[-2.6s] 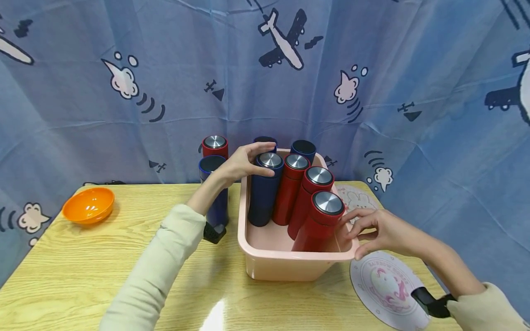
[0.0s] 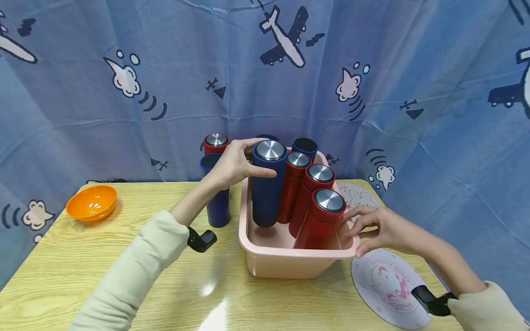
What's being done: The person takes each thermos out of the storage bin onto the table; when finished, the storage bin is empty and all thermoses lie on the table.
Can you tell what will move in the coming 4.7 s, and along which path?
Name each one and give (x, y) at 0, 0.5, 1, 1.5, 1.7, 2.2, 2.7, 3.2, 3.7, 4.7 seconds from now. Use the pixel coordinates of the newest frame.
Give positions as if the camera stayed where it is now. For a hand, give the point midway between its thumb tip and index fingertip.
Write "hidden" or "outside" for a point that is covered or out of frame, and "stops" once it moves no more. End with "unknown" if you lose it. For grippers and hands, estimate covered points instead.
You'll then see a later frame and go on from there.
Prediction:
matte navy thermos with silver lid: (267, 185) (267, 176) (256, 158) (240, 148) (229, 150) (210, 169) (204, 192) (201, 213) (202, 225) (212, 220)
left hand: (284, 158) (282, 147) (267, 125) (246, 111) (239, 113) (223, 131) (215, 164) (213, 190) (215, 202) (221, 194)

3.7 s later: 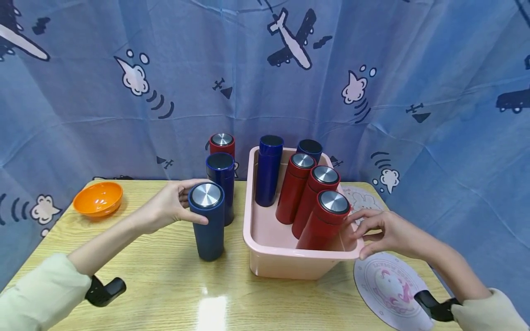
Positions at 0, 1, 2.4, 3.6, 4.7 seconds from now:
matte navy thermos with silver lid: (208, 222) (218, 218) stops
left hand: (221, 201) (227, 193) (213, 192) (247, 208) (328, 200)

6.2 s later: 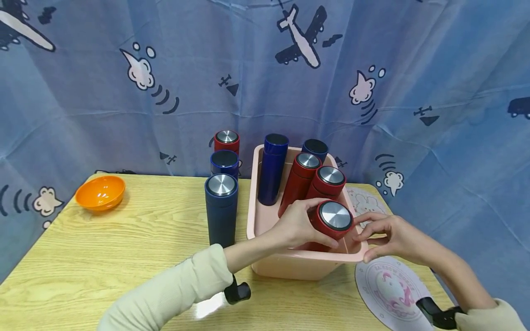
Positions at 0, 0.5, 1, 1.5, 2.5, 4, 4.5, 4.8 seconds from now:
glossy red thermos with silver lid: (328, 228) (323, 220) (309, 208) (300, 199) (266, 168) (203, 212) (203, 238) (208, 245)
left hand: (345, 222) (339, 210) (325, 191) (317, 176) (278, 141) (212, 187) (216, 216) (220, 227)

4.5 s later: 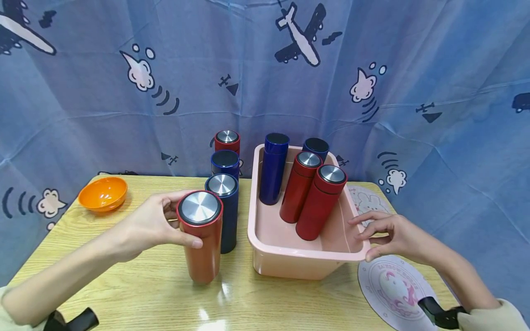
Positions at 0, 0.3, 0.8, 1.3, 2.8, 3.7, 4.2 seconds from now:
glossy red thermos with silver lid: (202, 238) (207, 245) (212, 253) (211, 253) (214, 249) stops
left hand: (215, 216) (220, 227) (223, 234) (221, 236) (215, 229) (190, 204) (280, 122)

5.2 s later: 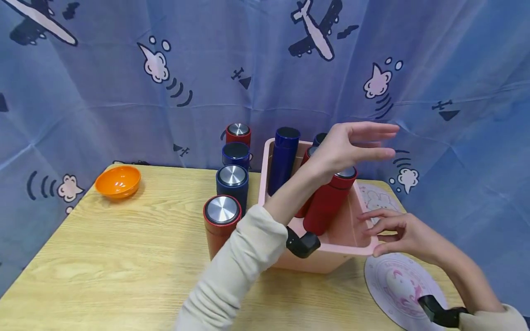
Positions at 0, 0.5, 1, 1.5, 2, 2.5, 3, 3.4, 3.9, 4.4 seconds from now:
matte red thermos with silver lid: (329, 200) (329, 200) (329, 200) (329, 200) (335, 201) (336, 204) (337, 209) (338, 196) (345, 178) (350, 180)
left hand: (402, 140) (374, 148) (368, 153) (368, 168) (357, 183) (359, 184) (361, 195) (361, 175) (372, 155) (374, 151)

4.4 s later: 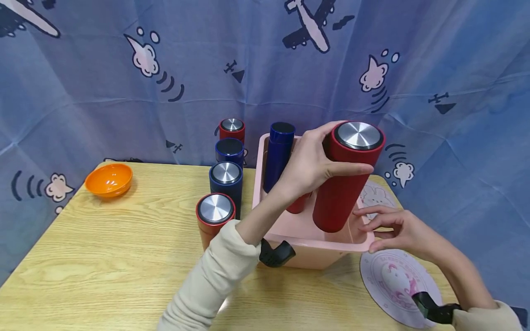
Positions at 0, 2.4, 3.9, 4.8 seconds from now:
matte red thermos with silver lid: (345, 178) hidden (179, 166) (189, 165)

